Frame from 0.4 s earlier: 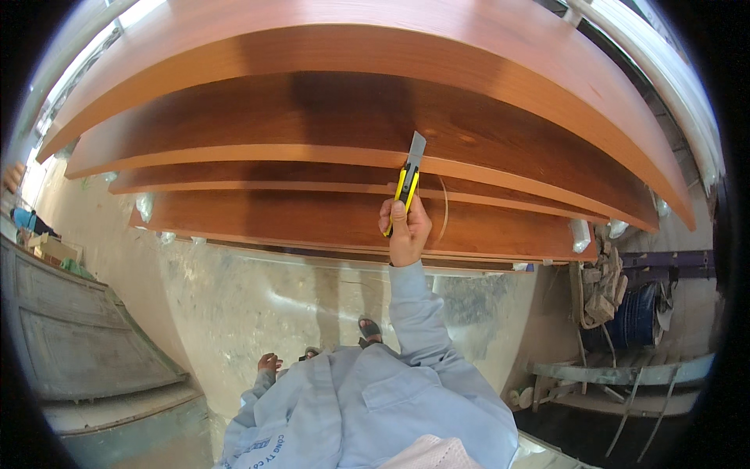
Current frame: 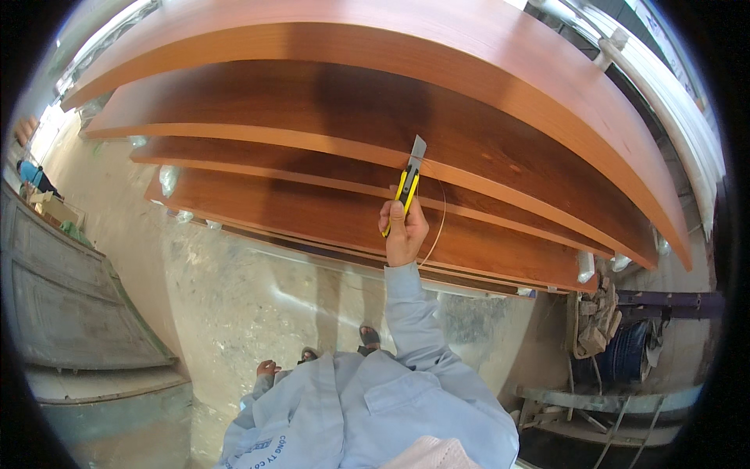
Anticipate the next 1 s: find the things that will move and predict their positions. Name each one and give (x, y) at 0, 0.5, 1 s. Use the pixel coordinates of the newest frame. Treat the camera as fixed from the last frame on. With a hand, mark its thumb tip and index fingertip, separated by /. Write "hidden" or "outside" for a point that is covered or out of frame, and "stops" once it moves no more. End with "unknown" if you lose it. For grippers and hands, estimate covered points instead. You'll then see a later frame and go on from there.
yellow and black utility knife: (408, 183) (404, 179) (396, 171)
left hand: (275, 361)/(272, 357) (265, 380)/(262, 376) (253, 404)/(249, 400)
right hand: (401, 201)/(395, 189) (394, 197)/(385, 186) (386, 189)/(375, 176)

